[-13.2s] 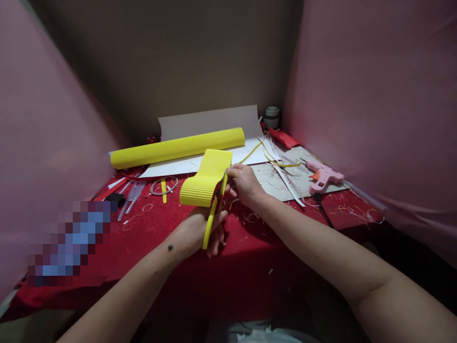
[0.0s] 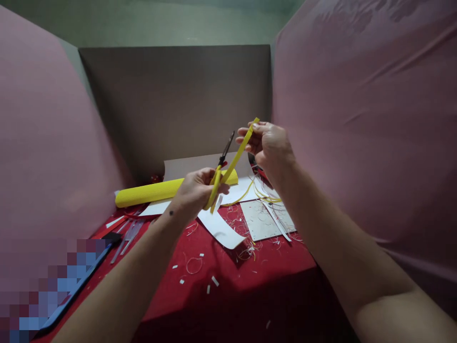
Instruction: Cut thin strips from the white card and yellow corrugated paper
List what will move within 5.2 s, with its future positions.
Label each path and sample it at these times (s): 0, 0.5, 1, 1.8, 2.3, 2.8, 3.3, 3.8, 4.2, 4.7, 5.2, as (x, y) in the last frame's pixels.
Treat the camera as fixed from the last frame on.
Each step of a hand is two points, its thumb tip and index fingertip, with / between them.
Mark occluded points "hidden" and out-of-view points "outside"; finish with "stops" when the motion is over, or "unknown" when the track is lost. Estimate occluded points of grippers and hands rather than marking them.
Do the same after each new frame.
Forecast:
yellow-handled scissors: (219, 168) (187, 191) (193, 197) (188, 198) (197, 201) (197, 200) (194, 203) (204, 219) (207, 219) stops
thin yellow corrugated strip: (236, 158) (217, 182) (208, 198) (217, 194) (222, 199) (223, 198) (229, 197) stops
left hand: (229, 189)/(222, 181) (196, 206)/(193, 202) (203, 212)/(199, 209) (195, 212)/(194, 210) (205, 214)/(202, 212) (208, 214)/(203, 210) (202, 219)/(201, 216) (203, 228)/(203, 230) (208, 225)/(204, 231) stops
right hand: (252, 126)/(250, 123) (242, 161)/(242, 160) (218, 192)/(220, 192) (231, 186)/(232, 187) (217, 199)/(218, 199) (216, 201)/(215, 202) (220, 204)/(221, 202) (222, 203)/(228, 194) stops

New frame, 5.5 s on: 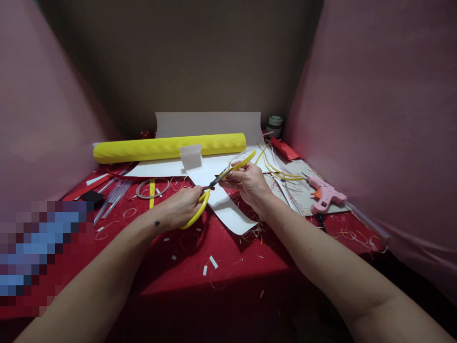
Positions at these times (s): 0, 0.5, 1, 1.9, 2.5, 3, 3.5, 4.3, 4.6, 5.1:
yellow-handled scissors: (208, 190) (209, 190) (209, 190) (208, 189) (205, 190) (206, 190) (205, 186) (204, 179) (192, 167) (211, 162)
right hand: (226, 173)/(235, 164) (227, 173)/(235, 164) (226, 173)/(236, 164) (227, 174)/(237, 164) (226, 176)/(235, 167) (225, 179)/(233, 167) (222, 182)/(232, 168) (221, 182)/(230, 168) (223, 177)/(230, 168) (229, 168)/(232, 168)

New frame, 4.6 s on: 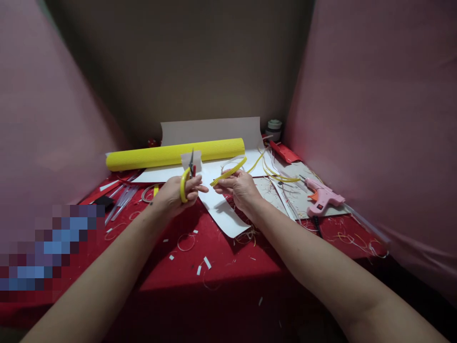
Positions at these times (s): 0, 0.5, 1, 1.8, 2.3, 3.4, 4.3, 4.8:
yellow-handled scissors: (189, 172) (206, 168) (203, 168) (207, 186) (207, 187) (201, 172) (207, 175) (203, 172)
thin yellow corrugated strip: (233, 170) (234, 166) (234, 167) (237, 163) (238, 165) (236, 168) (251, 167) (226, 174)
left hand: (204, 178)/(200, 182) (222, 179)/(218, 179) (216, 178)/(212, 179) (206, 193)/(202, 195) (205, 194)/(202, 195) (217, 179)/(211, 182) (221, 189)/(213, 183) (220, 185)/(211, 181)
right hand: (217, 181)/(224, 173) (223, 173)/(226, 172) (220, 176)/(223, 175) (225, 175)/(227, 169) (225, 176)/(227, 170) (217, 182)/(219, 179) (248, 155)/(239, 164) (215, 183)/(221, 181)

